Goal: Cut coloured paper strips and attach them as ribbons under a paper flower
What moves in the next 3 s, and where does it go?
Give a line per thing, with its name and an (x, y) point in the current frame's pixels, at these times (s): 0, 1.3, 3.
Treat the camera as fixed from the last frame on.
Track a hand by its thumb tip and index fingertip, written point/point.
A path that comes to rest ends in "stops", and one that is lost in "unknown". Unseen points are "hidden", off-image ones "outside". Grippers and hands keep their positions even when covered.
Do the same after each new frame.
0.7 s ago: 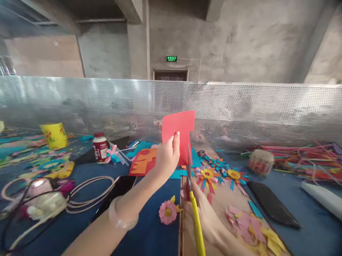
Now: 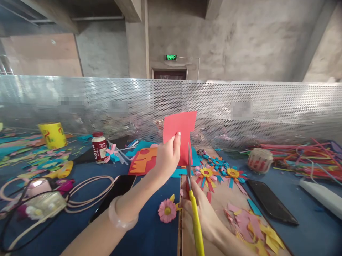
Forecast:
left hand: (179, 135)/(177, 153) (180, 136)/(183, 146) (182, 139)/(185, 151)
right hand: (184, 202)/(183, 194) (184, 202)/(187, 202) (184, 185)/(189, 195)

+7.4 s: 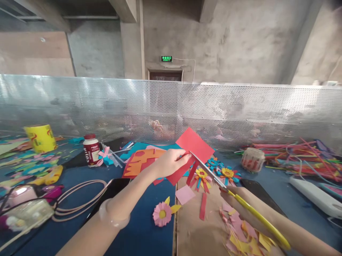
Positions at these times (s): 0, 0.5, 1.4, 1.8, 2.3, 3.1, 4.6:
yellow-handled scissors: (229, 191) (213, 193) (185, 195) (186, 194) (188, 195) (187, 197) (187, 198)
red paper sheet: (190, 150) (175, 137) (160, 125) (165, 129) (169, 130) stops
left hand: (190, 156)/(181, 163) (175, 139)/(173, 149) (160, 132)/(158, 146) (166, 136)/(165, 149) (169, 138)/(166, 152) (169, 138)/(169, 151) (171, 138)/(169, 152)

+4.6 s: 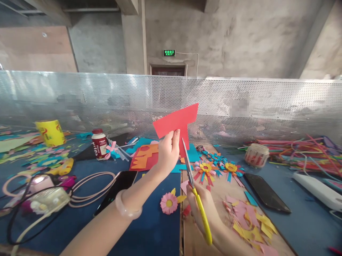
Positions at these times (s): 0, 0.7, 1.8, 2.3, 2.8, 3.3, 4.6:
yellow-handled scissors: (193, 188) (194, 187) (198, 186) (199, 186) (196, 186) (193, 185) (222, 182)
red paper sheet: (177, 124) (182, 127) (190, 130) (191, 130) (190, 130) (180, 122) (197, 140)
left hand: (178, 132)/(177, 145) (183, 135)/(179, 149) (192, 140)/(186, 152) (193, 140)/(188, 152) (193, 141)/(189, 153) (178, 128)/(177, 142) (198, 148)/(198, 140)
right hand: (187, 187)/(191, 197) (183, 190)/(186, 194) (186, 184)/(186, 189) (191, 181)/(190, 189) unknown

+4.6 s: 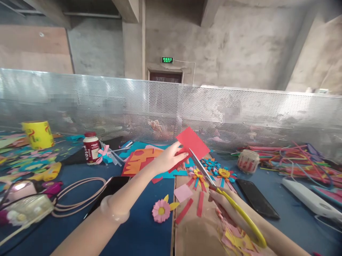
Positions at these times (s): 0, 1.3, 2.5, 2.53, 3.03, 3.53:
yellow-handled scissors: (215, 188) (214, 192) (215, 195) stops
red paper sheet: (191, 146) (193, 149) (197, 153) stops
left hand: (191, 154)/(192, 146) (194, 159)/(195, 152) (196, 163)/(196, 157) stops
right hand: (208, 190)/(209, 201) (211, 197)/(207, 202) (205, 194)/(210, 211) (205, 195)/(209, 209) stops

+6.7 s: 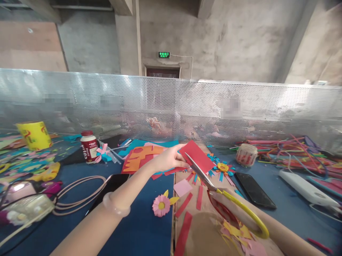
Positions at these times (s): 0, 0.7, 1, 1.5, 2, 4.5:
yellow-handled scissors: (215, 190) (214, 190) (215, 190) (215, 191) (214, 188) (196, 183)
red paper sheet: (196, 157) (196, 158) (196, 158) (196, 158) (188, 144) (190, 138)
left hand: (190, 167)/(191, 146) (190, 167)/(191, 146) (190, 168)/(192, 146) (189, 153)/(190, 153) (179, 141)/(175, 148) (183, 142)/(179, 147)
right hand: (208, 190)/(216, 208) (207, 194)/(215, 208) (209, 192)/(216, 207) (209, 195)/(219, 209) (210, 196)/(215, 202) (189, 183)/(188, 198)

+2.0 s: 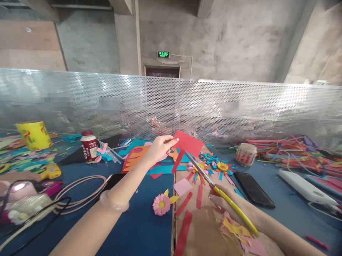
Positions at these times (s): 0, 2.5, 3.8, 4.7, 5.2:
yellow-handled scissors: (214, 187) (196, 182) (213, 158) (202, 167) (206, 165)
red paper sheet: (188, 144) (190, 138) (185, 133) (179, 161) (168, 167)
narrow red paper strip: hidden hidden (190, 162) (186, 177) (132, 218)
left hand: (179, 140)/(175, 147) (183, 141)/(179, 147) (177, 135)/(173, 140) (188, 165)/(188, 166) (140, 209)/(136, 203)
right hand: (210, 195)/(214, 201) (189, 181)/(188, 197) (191, 159)/(195, 159) (186, 168)/(189, 174) (192, 163)/(192, 168)

